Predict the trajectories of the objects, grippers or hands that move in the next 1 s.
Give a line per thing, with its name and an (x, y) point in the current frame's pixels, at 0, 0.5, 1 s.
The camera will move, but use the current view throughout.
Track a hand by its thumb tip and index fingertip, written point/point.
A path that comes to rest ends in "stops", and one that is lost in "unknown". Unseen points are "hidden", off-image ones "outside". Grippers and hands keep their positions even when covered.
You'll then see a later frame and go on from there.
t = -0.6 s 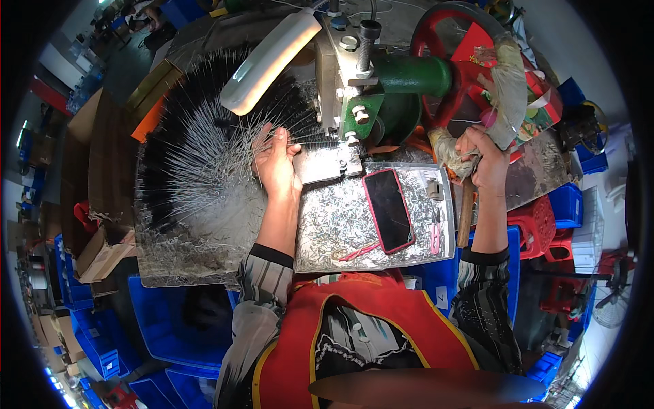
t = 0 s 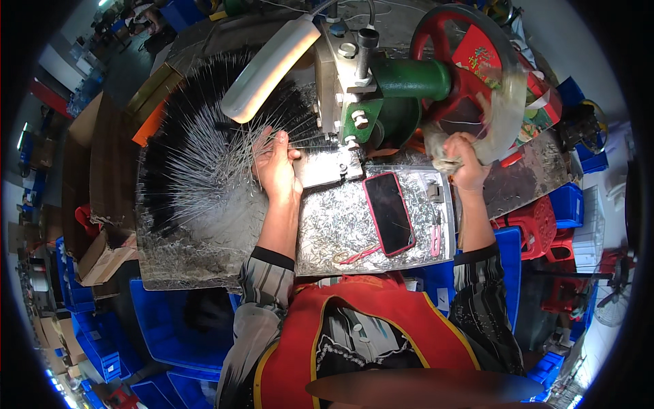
small bunch of thin metal needles: (290, 142) (279, 148) (277, 145)
left hand: (284, 133)/(273, 128) (265, 144)/(261, 138) (264, 141)/(260, 136)
right hand: (463, 136)/(459, 145) (473, 130)/(469, 134) (474, 129)/(470, 136)

